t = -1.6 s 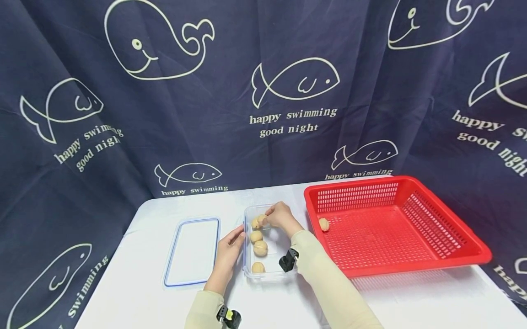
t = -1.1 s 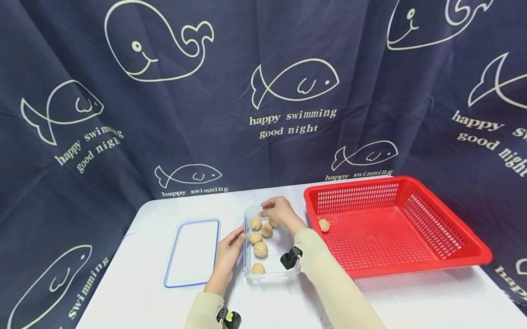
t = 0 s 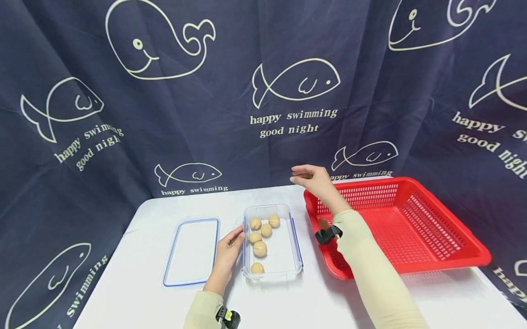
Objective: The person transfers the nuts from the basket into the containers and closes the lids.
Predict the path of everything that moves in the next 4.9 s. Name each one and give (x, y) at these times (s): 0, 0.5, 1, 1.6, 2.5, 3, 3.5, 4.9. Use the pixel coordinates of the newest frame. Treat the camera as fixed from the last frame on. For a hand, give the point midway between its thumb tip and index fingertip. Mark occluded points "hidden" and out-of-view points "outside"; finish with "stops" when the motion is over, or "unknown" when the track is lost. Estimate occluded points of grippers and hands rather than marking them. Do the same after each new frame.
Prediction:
tan walnut: (324, 224) (324, 224) (324, 224) (324, 224) (323, 224) (322, 223) (324, 214) (302, 187)
right hand: (297, 175) (320, 176) (327, 188) (328, 206) (326, 224) (325, 223) (328, 215) (308, 186)

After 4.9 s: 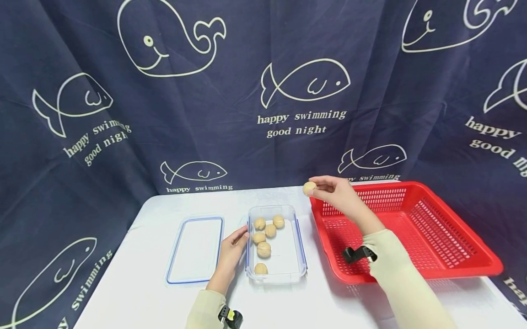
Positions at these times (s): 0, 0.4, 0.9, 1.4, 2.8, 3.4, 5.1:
tan walnut: (310, 188) (290, 198) (275, 215) (266, 230) (266, 262) stops
right hand: (315, 188) (296, 198) (280, 215) (271, 230) (274, 247) (241, 236) (214, 257)

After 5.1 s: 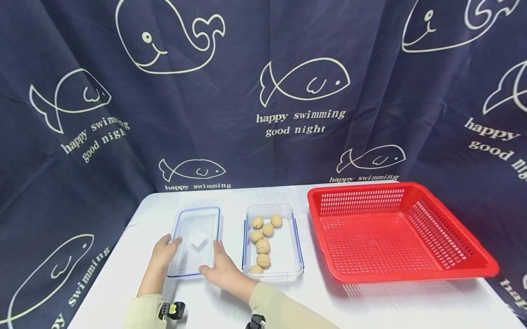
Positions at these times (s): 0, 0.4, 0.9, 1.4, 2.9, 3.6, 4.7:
clear plastic lid with blue rim: (195, 241) (199, 233) (214, 216) (231, 202) (257, 212) (267, 236) (271, 239)
left hand: (178, 238) (177, 231) (191, 218) (204, 206) (230, 209) (247, 224) (251, 228)
right hand: (212, 255) (219, 245) (241, 227) (265, 210) (298, 204) (294, 231) (301, 234)

